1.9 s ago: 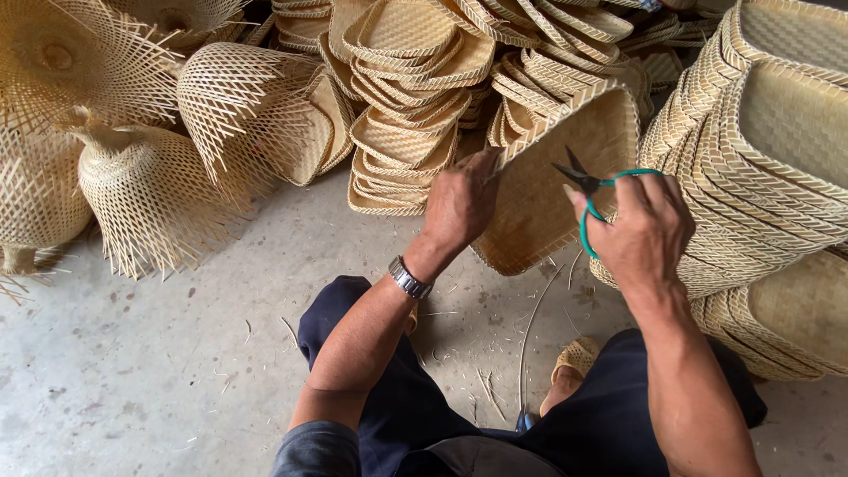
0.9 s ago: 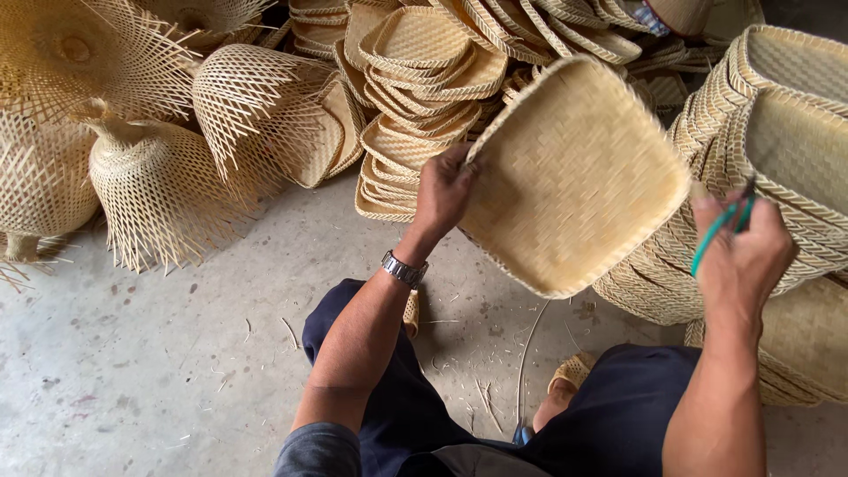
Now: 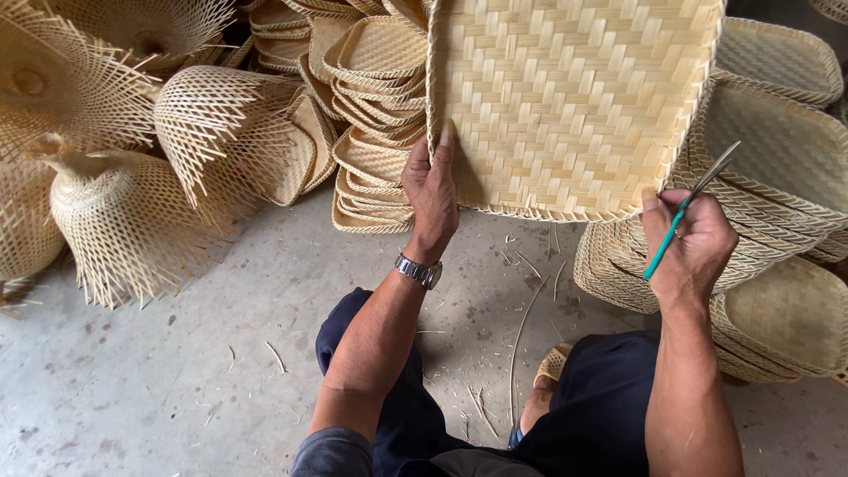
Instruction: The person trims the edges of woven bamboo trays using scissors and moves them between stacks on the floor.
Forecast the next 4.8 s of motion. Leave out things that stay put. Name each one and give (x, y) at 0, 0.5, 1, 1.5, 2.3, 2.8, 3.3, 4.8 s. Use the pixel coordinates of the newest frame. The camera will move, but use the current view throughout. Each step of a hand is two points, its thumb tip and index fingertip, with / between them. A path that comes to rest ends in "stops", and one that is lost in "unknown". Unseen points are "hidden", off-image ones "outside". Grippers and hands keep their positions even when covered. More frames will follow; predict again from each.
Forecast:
green-handled scissors: (688, 201) (689, 198) outside outside (778, 361) (744, 344) (752, 389) (556, 225)
square woven bamboo tray: (572, 93) (580, 102) (842, 159) outside (793, 318) (778, 315) stops
left hand: (446, 138)/(450, 124) (458, 145)/(463, 132) (521, 172)/(534, 151) (508, 164)/(513, 156) (508, 195)/(508, 187) (515, 202)/(514, 193) (520, 203)/(520, 193) (376, 211)/(373, 235)
right hand: (648, 195)/(659, 204) (658, 193)/(687, 221) outside outside (777, 349)/(768, 361) (749, 325)/(732, 339) (750, 368)/(732, 378) (541, 237)/(568, 237)

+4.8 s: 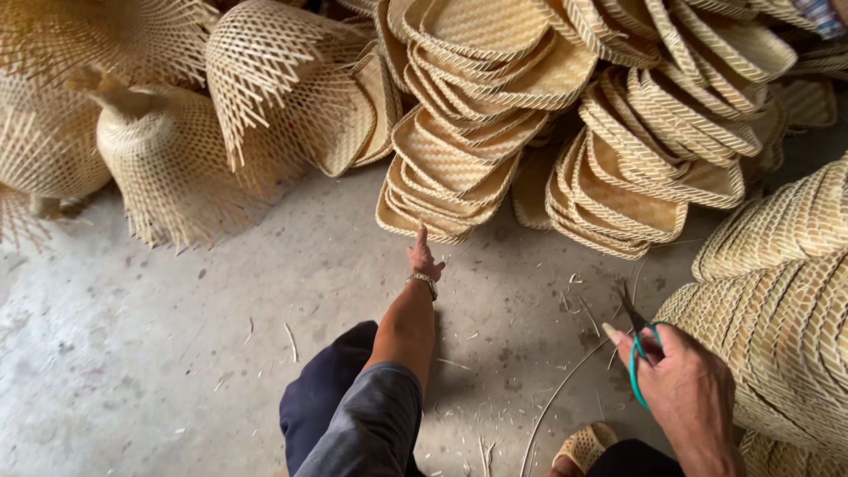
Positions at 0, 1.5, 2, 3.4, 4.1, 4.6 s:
green-handled scissors: (639, 327) (637, 308) outside outside outside outside
square woven bamboo tray: hidden (467, 292) (655, 221) (729, 231) (738, 232) (715, 202)
left hand: (419, 220)/(411, 241) (487, 330)/(485, 333) (519, 231)/(535, 224) (440, 183)/(492, 169) (520, 234)/(549, 217) (512, 219)/(537, 203)
right hand: (613, 339)/(649, 347) (614, 315)/(643, 320) (830, 332)/(812, 338) (800, 360)/(813, 367) (843, 372)/(822, 362) outside/(825, 377)

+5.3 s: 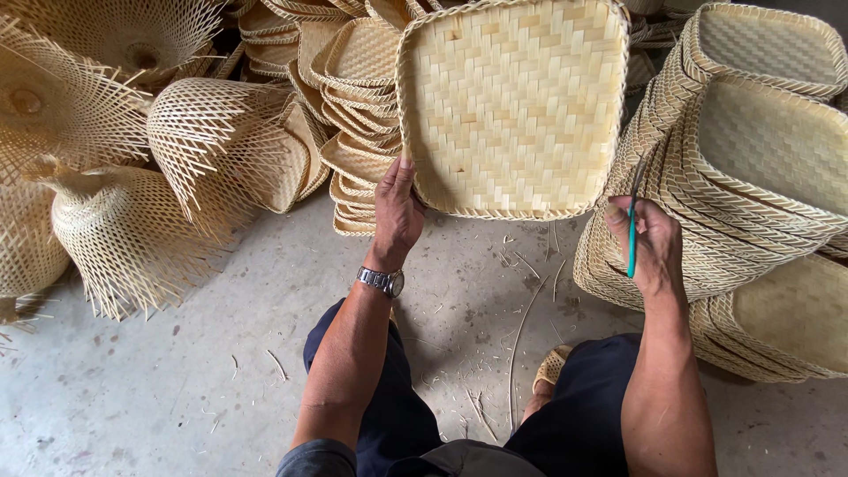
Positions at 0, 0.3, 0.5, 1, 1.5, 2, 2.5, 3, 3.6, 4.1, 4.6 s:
green-handled scissors: (633, 207) (620, 209) (620, 210) (636, 208) (673, 198) (657, 208) (660, 205) (672, 202) (673, 199) (612, 214) (578, 214)
square woven bamboo tray: (511, 109) (516, 112) (519, 116) (522, 119) (519, 182) (532, 184) (509, 118) (520, 133) (538, 202) (514, 192) (478, 169)
left hand: (406, 162)/(418, 148) (409, 164)/(422, 149) (411, 165)/(424, 151) (414, 166)/(428, 152) (417, 166)/(428, 156) (406, 167)/(405, 169) (424, 169)/(436, 153) (427, 169)/(427, 143) (440, 184)/(442, 161) (465, 180)/(470, 165) (443, 169)/(448, 149)
right hand: (611, 211)/(613, 208) (594, 217)/(603, 219) (590, 213)/(601, 222) (613, 206)/(611, 214) (657, 204)/(639, 199) (628, 204)/(626, 213) (645, 194)/(623, 200) (651, 192)/(641, 199) (656, 196)/(646, 220) (586, 205)/(596, 228) (545, 209)/(564, 203)

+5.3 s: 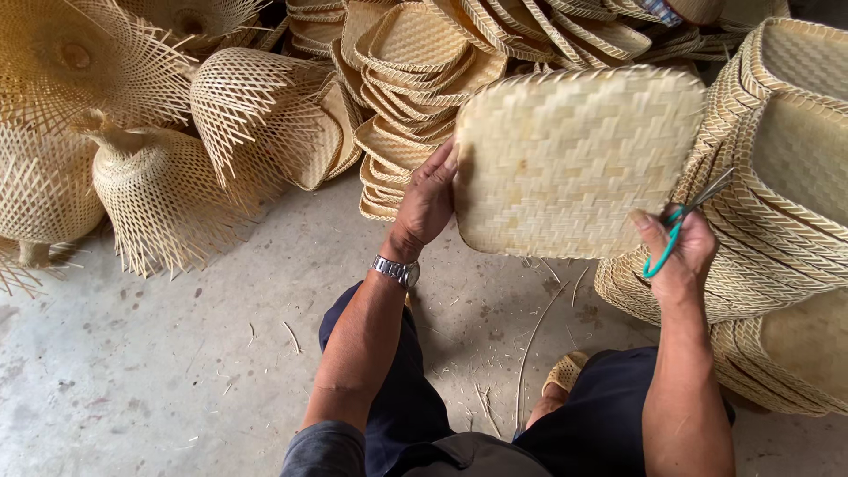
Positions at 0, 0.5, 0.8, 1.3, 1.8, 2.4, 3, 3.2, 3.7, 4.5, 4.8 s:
green-handled scissors: (678, 216) (667, 221) (694, 220) (622, 234) (598, 238) (603, 238) (593, 230) (561, 222) (555, 240) (612, 216) (609, 208)
square woven bamboo tray: (576, 163) (546, 168) (552, 181) (547, 222) (534, 221) (524, 237) (527, 211) (543, 214) (557, 213) (560, 214) (533, 223)
left hand: (454, 162)/(464, 136) (437, 151)/(447, 136) (441, 156)/(451, 137) (530, 196)/(525, 154) (529, 187)/(518, 141) (461, 145)/(451, 122) (495, 185)/(502, 180) (504, 189)/(510, 184) (501, 186)/(508, 186) (502, 190)/(510, 188) (495, 186)/(503, 185)
right hand: (640, 220)/(654, 224) (634, 225)/(641, 223) (662, 222)/(673, 209) (582, 243)/(592, 245) (565, 242)/(583, 235) (566, 251)/(582, 260) (568, 238)/(590, 245) (534, 237)/(564, 250) (532, 249)/(539, 253) (576, 230)/(600, 229) (624, 226)/(644, 209)

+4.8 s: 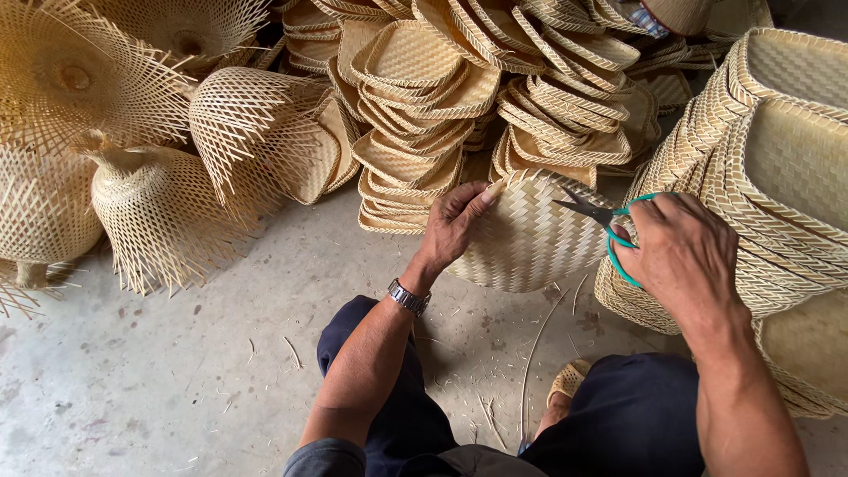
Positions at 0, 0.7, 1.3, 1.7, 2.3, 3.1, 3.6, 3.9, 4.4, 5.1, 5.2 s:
green-handled scissors: (604, 216) (593, 215) (611, 193) (596, 206) (566, 222) (558, 222) (583, 224) (574, 222) (587, 226) (596, 223) (595, 223)
square woven bamboo tray: (530, 232) (524, 239) (533, 253) (544, 250) (540, 244) (534, 247) (521, 251) (519, 260) (530, 265) (524, 261) (520, 262)
left hand: (491, 196)/(499, 194) (492, 199)/(502, 191) (491, 199)/(503, 192) (499, 200)/(485, 162) (515, 215)/(498, 168) (504, 209)/(491, 171) (465, 176)/(459, 153) (527, 218)/(520, 169) (511, 200)/(521, 180) (525, 216)/(513, 168) (526, 211)/(508, 167)
right hand: (620, 234)/(639, 217) (608, 230)/(629, 220) (590, 209)/(596, 184) (572, 231)/(577, 224) (544, 236)/(568, 245) (535, 239)/(561, 252) (549, 237)/(561, 238) (543, 245)/(553, 239) (555, 250)/(565, 251) (563, 243)/(571, 241) (560, 245)/(568, 243)

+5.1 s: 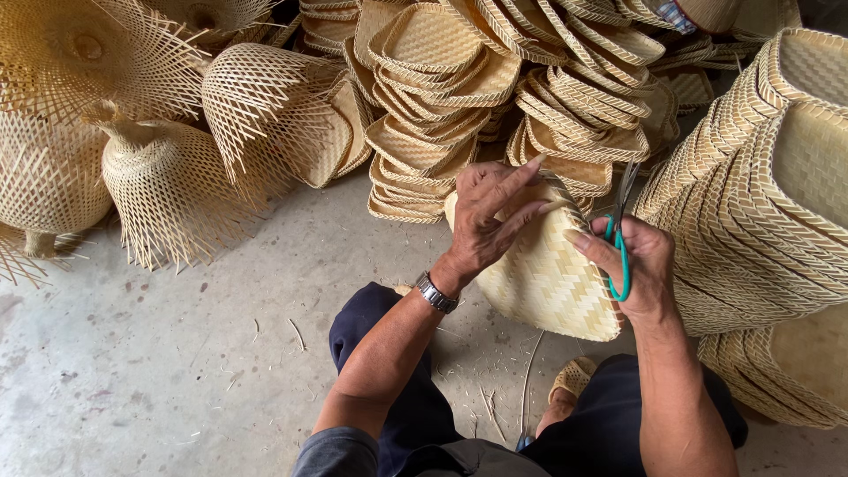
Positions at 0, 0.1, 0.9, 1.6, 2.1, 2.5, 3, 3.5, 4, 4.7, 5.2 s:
green-handled scissors: (616, 224) (614, 225) (628, 222) (614, 217) (602, 217) (616, 220) (707, 229) (676, 220) (687, 213) (698, 214) (728, 235)
square woven bamboo tray: (541, 258) (537, 259) (535, 258) (520, 245) (519, 251) (518, 246) (542, 204) (545, 198) (545, 161) (568, 167) (620, 178)
left hand: (546, 213)/(538, 164) (547, 208)/(534, 162) (505, 188)/(510, 169) (511, 189)/(505, 167) (512, 187)/(504, 171) (514, 190)/(505, 169) (443, 149)/(454, 144) (437, 154)/(450, 152) (436, 154)/(451, 153) (541, 253)/(561, 237) (485, 189)/(477, 156)
right hand: (580, 243)/(588, 241) (578, 245)/(586, 243) (595, 243)/(599, 243) (629, 228)/(644, 226) (614, 226)/(632, 234) (611, 233)/(632, 240) (680, 226)/(676, 227) (639, 239)/(640, 228) (647, 232)/(647, 220) (705, 215)/(655, 210) (696, 237)/(694, 231)

